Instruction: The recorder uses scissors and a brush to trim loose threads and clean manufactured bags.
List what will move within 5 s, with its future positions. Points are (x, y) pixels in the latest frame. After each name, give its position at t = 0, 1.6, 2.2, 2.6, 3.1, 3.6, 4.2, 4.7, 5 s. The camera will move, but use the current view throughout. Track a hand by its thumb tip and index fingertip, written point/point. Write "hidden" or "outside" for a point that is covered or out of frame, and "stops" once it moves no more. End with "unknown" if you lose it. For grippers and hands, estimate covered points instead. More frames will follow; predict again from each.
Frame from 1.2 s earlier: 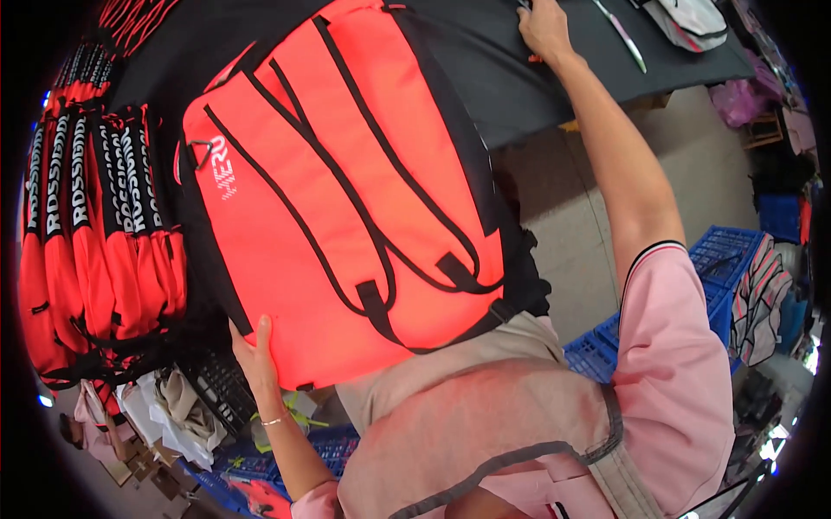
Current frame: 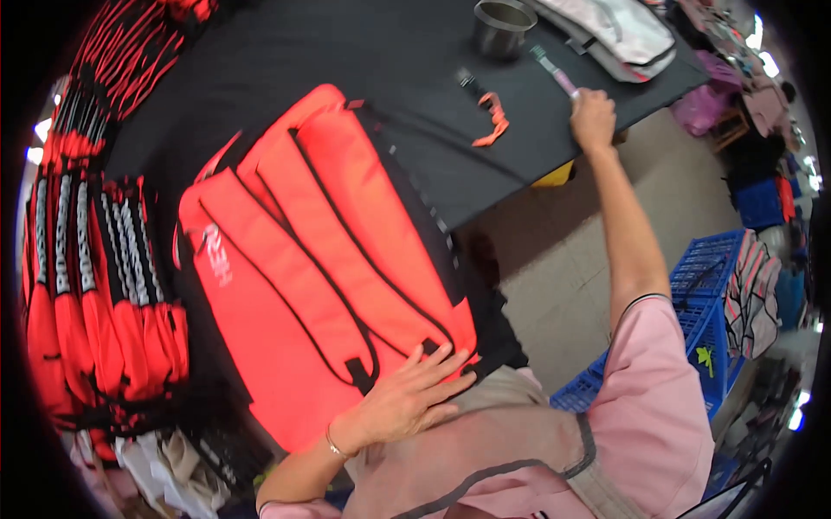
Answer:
neon red HERO backpack: (331, 266) (337, 238) (329, 256) (315, 266) (304, 272) (317, 274) (310, 275) stops
green and white toothbrush: (558, 75) (525, 13) (552, 17) (383, 89) (335, 134) (358, 132) (305, 131) (254, 199) (280, 175)
left hand: (454, 408)/(470, 375) (344, 256)/(324, 215) (318, 162)/(278, 132) (356, 218)/(317, 174) (357, 216)/(325, 183) (359, 227)/(332, 195) (331, 283)/(281, 248) (345, 302)/(290, 264) (344, 303)/(290, 266)
right hand: (575, 98)/(580, 93) (545, 23)/(543, 22) (566, 36)/(566, 36) (418, 88)/(411, 75) (357, 119)/(364, 114) (379, 126)/(385, 120) (340, 116)/(342, 109) (270, 189)/(275, 177) (294, 164)/(301, 154)

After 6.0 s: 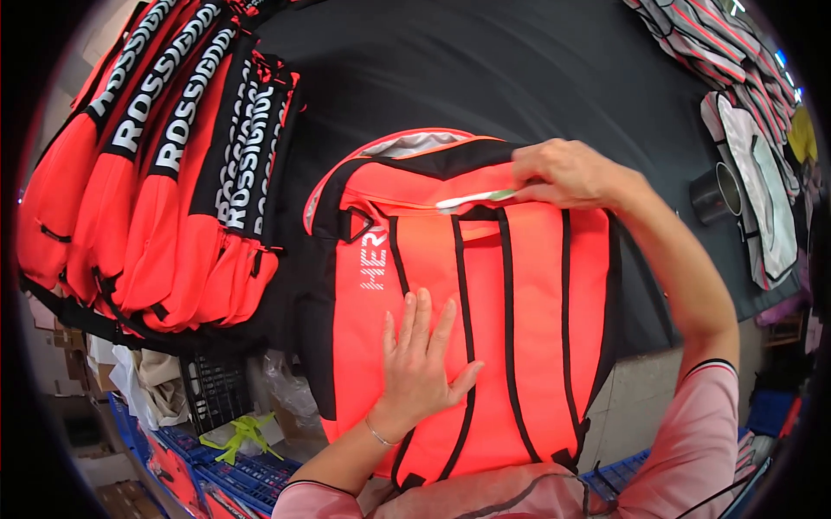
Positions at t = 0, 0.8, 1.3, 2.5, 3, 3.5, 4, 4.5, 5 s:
neon red HERO backpack: (461, 305) (457, 305) (462, 303) (443, 360) (468, 332) (482, 335) (488, 348) (488, 358) (490, 365)
green and white toothbrush: (491, 197) (452, 200) (472, 199) (430, 351) (449, 321) (707, 263) (712, 261) (719, 308) (719, 308)
left hand: (477, 362)/(450, 302) (479, 366)/(449, 304) (479, 361)/(452, 300) (345, 438)/(365, 401) (342, 419)/(304, 391) (376, 453)/(376, 433) (375, 438)/(376, 425) (396, 432)/(403, 417) (539, 426)/(556, 419)
right hand: (521, 197)/(530, 187) (486, 201)/(492, 191) (503, 199)/(508, 188) (470, 357)/(473, 319) (467, 335)/(474, 299) (682, 285)/(685, 266) (700, 274)/(711, 252) (575, 400)/(576, 379) (552, 442)/(552, 437)

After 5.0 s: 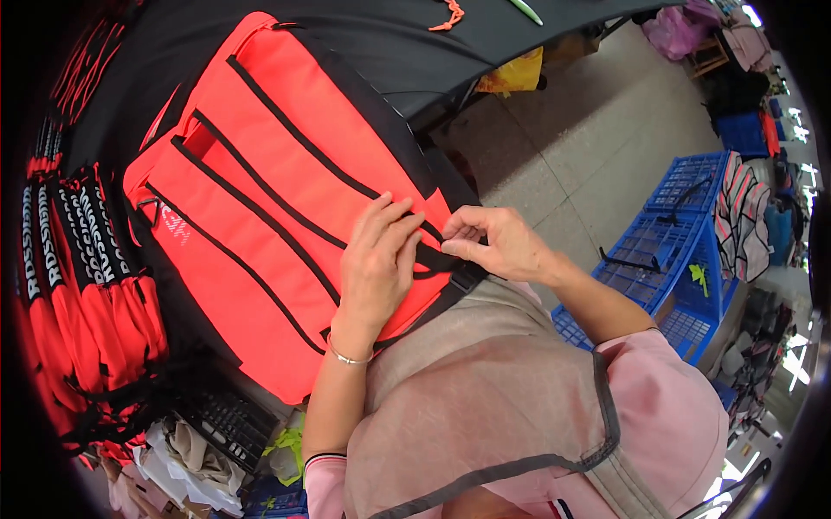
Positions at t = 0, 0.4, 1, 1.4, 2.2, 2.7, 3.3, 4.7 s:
left hand: (412, 236)/(418, 217) (430, 252)/(432, 237) (419, 247)/(413, 245) (404, 249)/(399, 227) (383, 249)/(389, 213) (379, 260)/(379, 241) (231, 305)/(196, 317) unknown
right hand: (448, 243)/(449, 239) (456, 257)/(451, 251) (446, 262)/(444, 255) (443, 253)/(436, 242) (424, 186)/(428, 185) (467, 183)/(463, 181) (364, 100)/(374, 73) unknown

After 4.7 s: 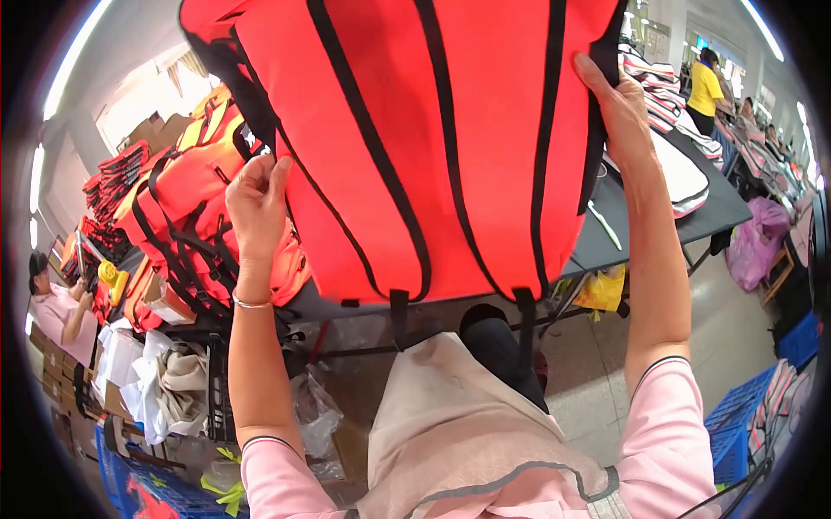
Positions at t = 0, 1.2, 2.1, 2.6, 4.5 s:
neon red HERO backpack: (422, 123) (431, 304) (439, 308) (425, 294) (213, 157)
left hand: (288, 159)/(276, 183) (417, 390)/(394, 363) (393, 338)/(402, 347) (357, 381)/(330, 363) (263, 101)/(273, 104)
right hand: (573, 60)/(564, 70) (424, 304)/(414, 274) (417, 304)/(409, 274) (511, 237)/(513, 219) (251, 129)/(256, 117)

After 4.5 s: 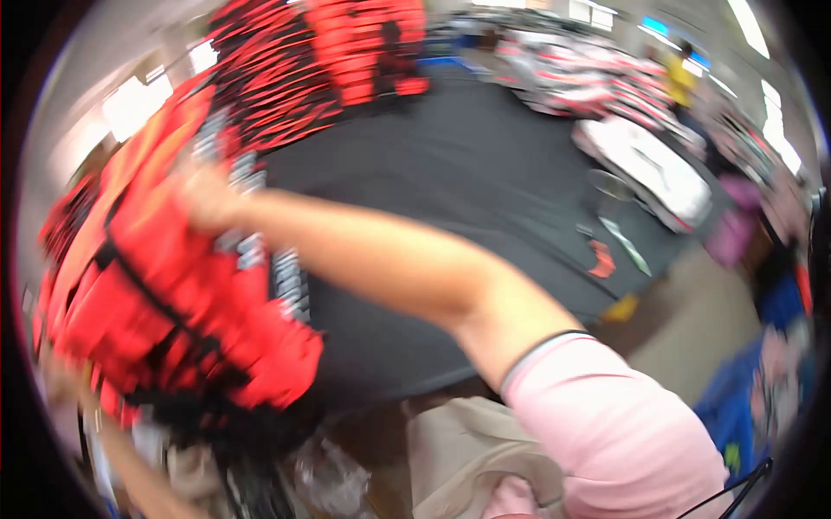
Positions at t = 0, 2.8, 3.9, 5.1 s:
neon red HERO backpack: (136, 259) (122, 294) stops
pale pink bag with diagonal zipper: (647, 169) (363, 203) (406, 291) (408, 281)
left hand: (185, 158)/(198, 158) (410, 254)/(389, 211) (476, 383)/(470, 335) (457, 399)/(439, 364)
right hand: (176, 205)/(180, 185) (501, 190)/(496, 206) (522, 297)/(515, 289) (637, 202)/(646, 187)

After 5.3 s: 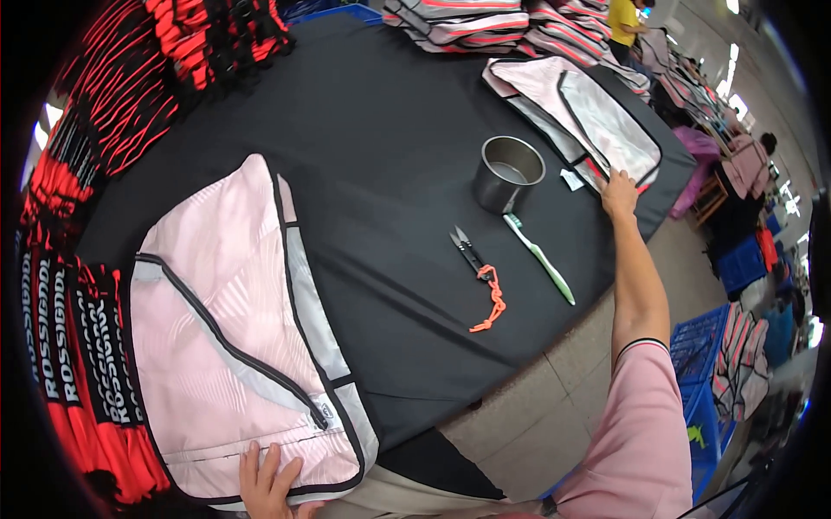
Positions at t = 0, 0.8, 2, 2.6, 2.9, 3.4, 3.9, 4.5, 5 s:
green and white toothbrush: (539, 257) (539, 257) (539, 257) (539, 257) (519, 243) (493, 244) (494, 293) stops
black thread snips with orange cord: (469, 252) (469, 252) (469, 252) (489, 247) (482, 278) (466, 341) (442, 422) (351, 490) (203, 501)
pale pink bag with diagonal zipper: (244, 344) (236, 345) (247, 369) (260, 410) (267, 382) (269, 400) (257, 394) (260, 396) (204, 421)
pale pink bag with white tag: (574, 119) (527, 32) (251, 159) stops
left hand: (323, 501)/(295, 460) (326, 497)/(305, 460) (316, 518)/(313, 497) outside (314, 504)/(339, 486) (338, 502)/(352, 483) (361, 512)/(359, 497) (338, 496)/(334, 481) (305, 509)/(307, 494)
right hand: (599, 179)/(614, 167) (648, 15)/(653, 13) (452, 205)/(452, 194) (493, 267)/(496, 252) (522, 261)/(528, 254) (511, 259)/(515, 251) (427, 408)/(421, 400) (370, 472)/(339, 474) (226, 496)/(226, 486)

